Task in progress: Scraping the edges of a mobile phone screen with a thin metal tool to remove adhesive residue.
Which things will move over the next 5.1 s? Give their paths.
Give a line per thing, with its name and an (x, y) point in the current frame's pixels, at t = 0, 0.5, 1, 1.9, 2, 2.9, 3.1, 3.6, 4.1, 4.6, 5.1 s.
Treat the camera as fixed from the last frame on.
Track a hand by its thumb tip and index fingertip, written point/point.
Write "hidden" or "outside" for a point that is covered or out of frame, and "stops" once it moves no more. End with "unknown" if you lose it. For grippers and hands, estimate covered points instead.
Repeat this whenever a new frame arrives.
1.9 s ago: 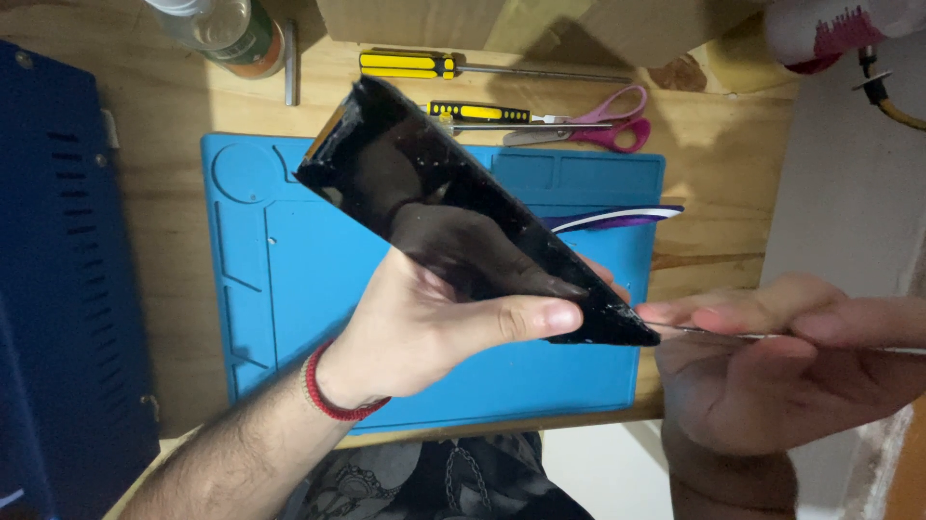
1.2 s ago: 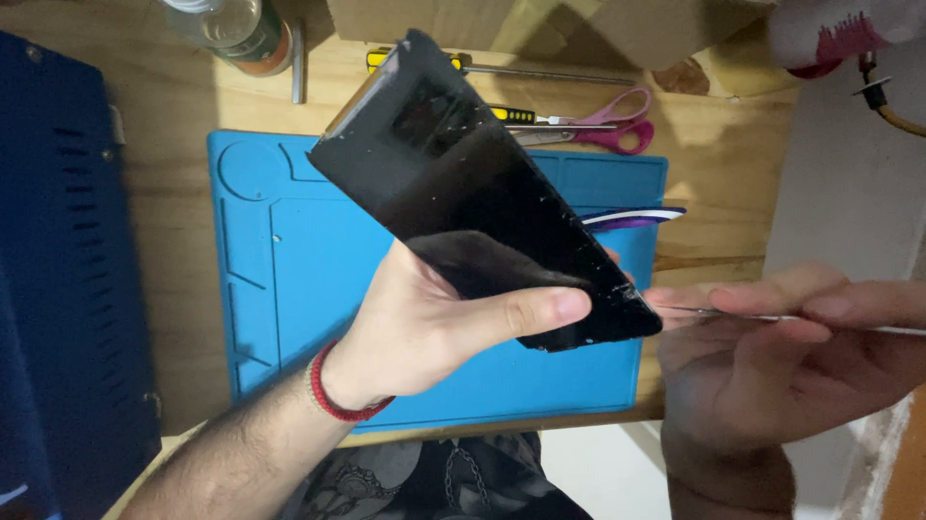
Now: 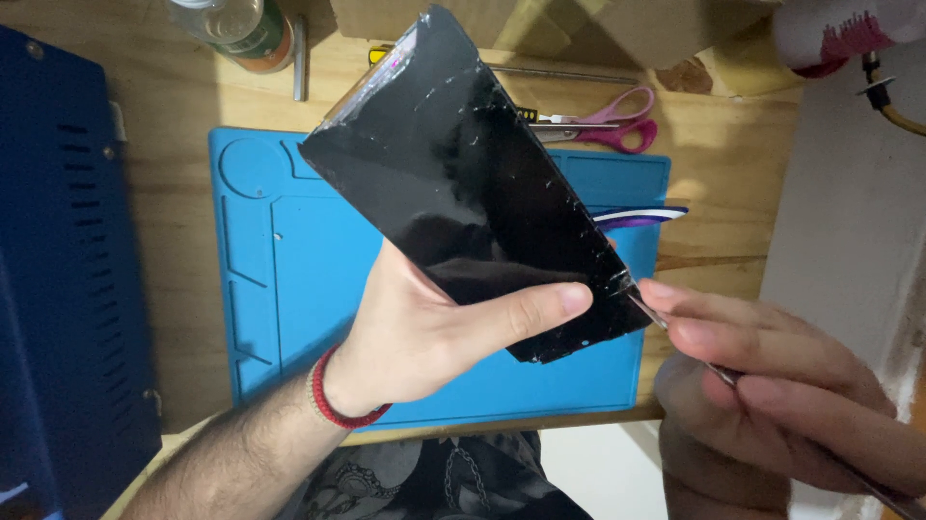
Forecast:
black phone screen panel: (472, 199) (468, 199) (461, 191) (459, 200) (472, 208) (443, 186) (436, 189) (438, 199) (434, 189) (452, 191) (423, 180)
thin metal scalpel: (767, 407) (683, 405) (645, 369) (650, 379) (698, 374) (672, 394) (681, 395) (645, 377) (629, 383) (688, 304) (637, 249)
left hand: (585, 296)/(576, 275) (579, 282)/(576, 254) (572, 267)/(565, 236) (561, 254)/(533, 206) (567, 262)/(533, 220) (561, 256)/(547, 229) (568, 260)/(564, 239) (566, 252)/(546, 257) (552, 238)/(536, 221) (556, 243)/(533, 229) (545, 255)/(533, 209)
right hand: (734, 417)/(706, 341) (662, 357)/(693, 393) (636, 346)/(650, 316) (628, 324)/(618, 330) (656, 286)/(662, 301) (633, 347)/(649, 343) (648, 350)/(664, 346) (622, 329)/(613, 329) (620, 309)/(603, 313) (678, 251)/(673, 232) (571, 234)/(565, 222)

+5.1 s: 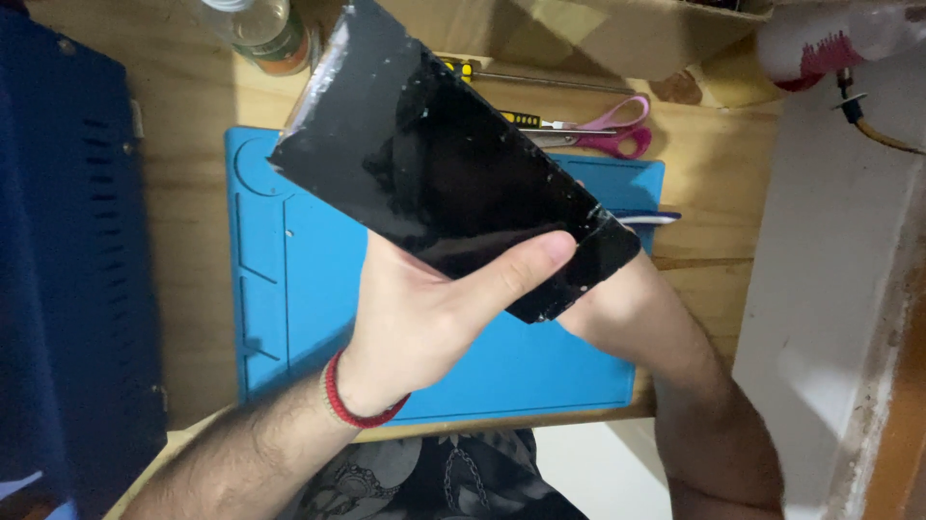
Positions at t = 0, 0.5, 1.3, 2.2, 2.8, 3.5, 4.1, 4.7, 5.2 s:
black phone screen panel: (446, 173) (454, 179) (457, 176) (484, 214) (456, 186) (435, 268) (444, 287) (464, 243) (462, 276)
thin metal scalpel: (637, 247) (591, 197) (729, 367) (658, 345) (685, 371) (600, 350) (611, 319) (705, 282) (690, 299)
left hand: (559, 244)/(549, 201) (577, 257)/(558, 233) (576, 247)/(550, 244) (595, 277)/(582, 265) (572, 252)/(564, 224) (563, 277)/(558, 247) (568, 296)/(568, 240) (589, 295)/(589, 264) (588, 305)/(602, 276)
right hand: (575, 232)/(570, 221) (550, 279)/(556, 227) (653, 331)/(668, 299) (637, 291)/(628, 272) (642, 295)/(634, 293) (588, 295)/(580, 283) (596, 270)/(598, 243) (646, 259)/(645, 240) (640, 248)/(642, 255)

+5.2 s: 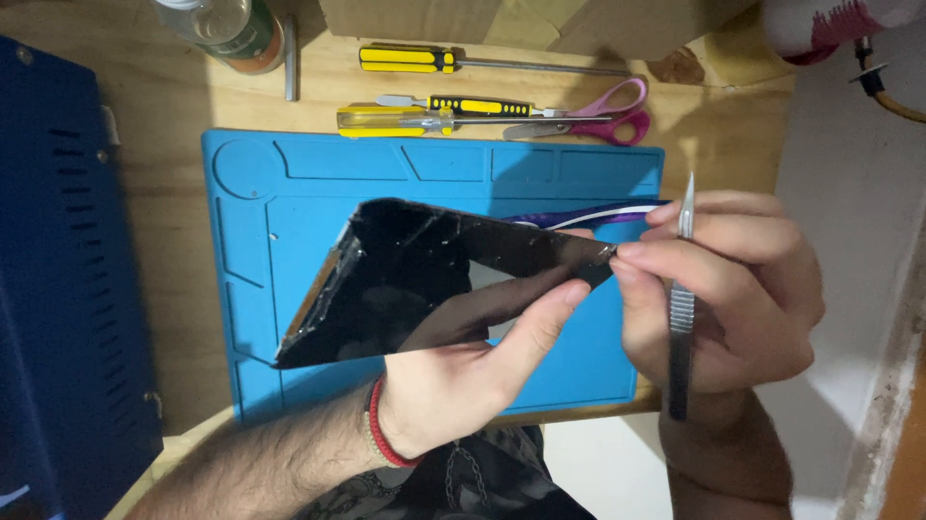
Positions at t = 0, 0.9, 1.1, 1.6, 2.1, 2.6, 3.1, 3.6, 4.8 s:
black phone screen panel: (441, 277) (523, 402) (523, 401) (536, 416) (536, 419) (537, 427) (538, 437) (533, 422) (456, 193)
thin metal scalpel: (681, 296) (688, 296) (690, 298) (698, 310) (695, 308) (700, 319) (703, 328) (688, 320) (807, 284)
left hand: (574, 304)/(589, 273) (609, 310)/(633, 305) (617, 298)/(627, 301) (627, 317)/(631, 328) (634, 303)/(624, 307) (631, 322)/(630, 329) (625, 350)/(638, 350) (620, 331)/(633, 337) (561, 270)/(577, 220)
right hand: (628, 243)/(630, 250) (676, 245)/(641, 278) (674, 246)/(643, 277) (666, 269)/(651, 273) (683, 255)/(652, 281) (657, 314)/(662, 278) (656, 310)/(666, 289) (654, 294)/(651, 280) (765, 239)/(772, 223)

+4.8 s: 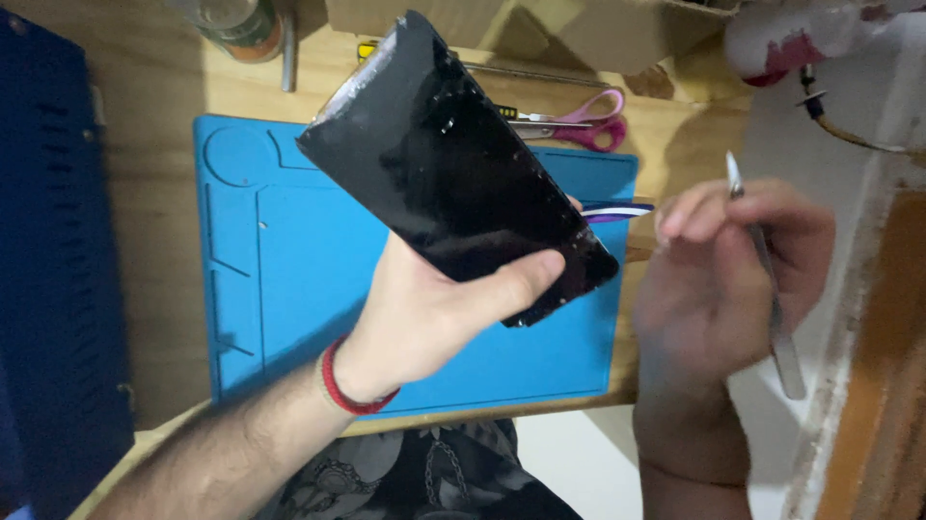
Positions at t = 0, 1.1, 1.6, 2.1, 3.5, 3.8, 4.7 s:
black phone screen panel: (454, 185) (477, 154) (489, 167) (489, 176) (491, 180) (491, 177) (481, 173)
thin metal scalpel: (764, 274) (738, 302) (722, 353) (720, 379) (727, 376) (707, 334) (695, 352)
left hand: (552, 259)/(566, 214) (575, 274)/(447, 114) (576, 301)/(485, 161) (570, 310)/(493, 156) (579, 304)/(498, 157) (573, 293)/(496, 181) (572, 279)/(490, 184)
right hand: (729, 235)/(735, 221) (664, 285)/(719, 279) (686, 326)/(727, 326) (657, 333)/(655, 331) (707, 358)/(700, 324) (669, 315)/(709, 313) (645, 316)/(693, 324)

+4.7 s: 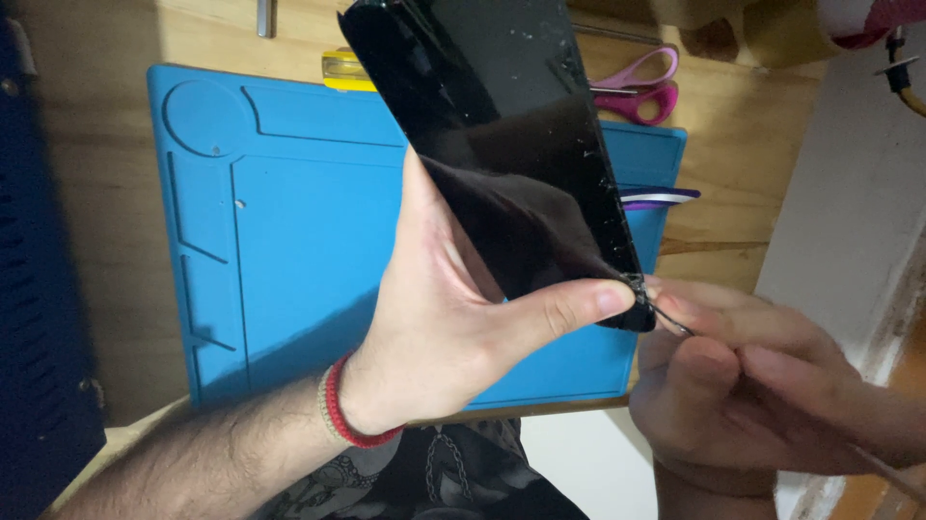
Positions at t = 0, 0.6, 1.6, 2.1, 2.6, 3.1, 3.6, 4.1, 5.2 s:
black phone screen panel: (509, 152) (490, 147) (499, 146) (462, 126) (473, 178) (658, 392) (497, 78) (609, 149) (539, 126)
thin metal scalpel: (774, 397) (695, 420) (792, 264) (704, 329) (697, 333) (675, 268) (708, 255) (688, 298) (738, 277)
left hand: (622, 297)/(519, 167) (613, 284)/(495, 120) (606, 263)/(496, 106) (594, 249)/(418, 97) (604, 281)/(569, 277) (579, 299)/(571, 331) (571, 220)/(455, 119) (586, 262)/(524, 205) (608, 282)/(480, 56)
right hand: (710, 345)/(771, 357) (653, 336)/(655, 357) (718, 253)/(746, 247) (633, 282)/(648, 253) (637, 262)/(658, 267) (649, 253)/(638, 232) (663, 194)/(663, 191) (623, 226)/(630, 227) (692, 244)/(708, 152)

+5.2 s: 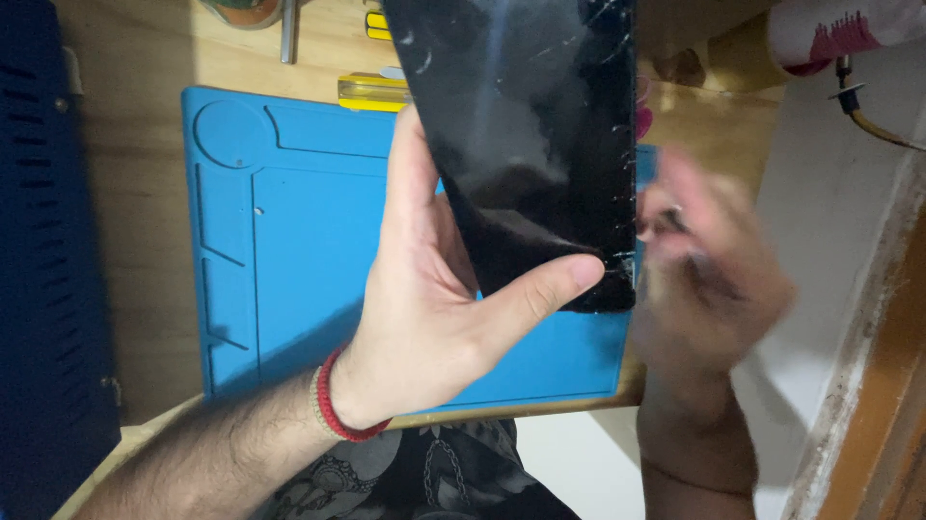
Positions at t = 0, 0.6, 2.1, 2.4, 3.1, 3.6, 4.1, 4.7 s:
black phone screen panel: (528, 137) (499, 114) (479, 159) (462, 163) (456, 159) (451, 157) (451, 167) (494, 179)
thin metal scalpel: (702, 267) (769, 289) (745, 295) (728, 272) (710, 253) (705, 252) (697, 250) (700, 228)
left hand: (589, 267)/(478, 81) (582, 245)/(415, 82) (578, 252)/(450, 132) (567, 254)/(439, 149) (560, 242)/(446, 156) (559, 245)/(441, 160) (559, 248)/(450, 176) (567, 249)/(484, 180)
right hand: (661, 239)/(673, 162) (703, 271)/(713, 260) (691, 271)/(715, 267) (680, 252)/(693, 243) (665, 233)/(674, 232) (658, 229)/(665, 227) (655, 230)/(661, 228) (670, 211)/(675, 203)

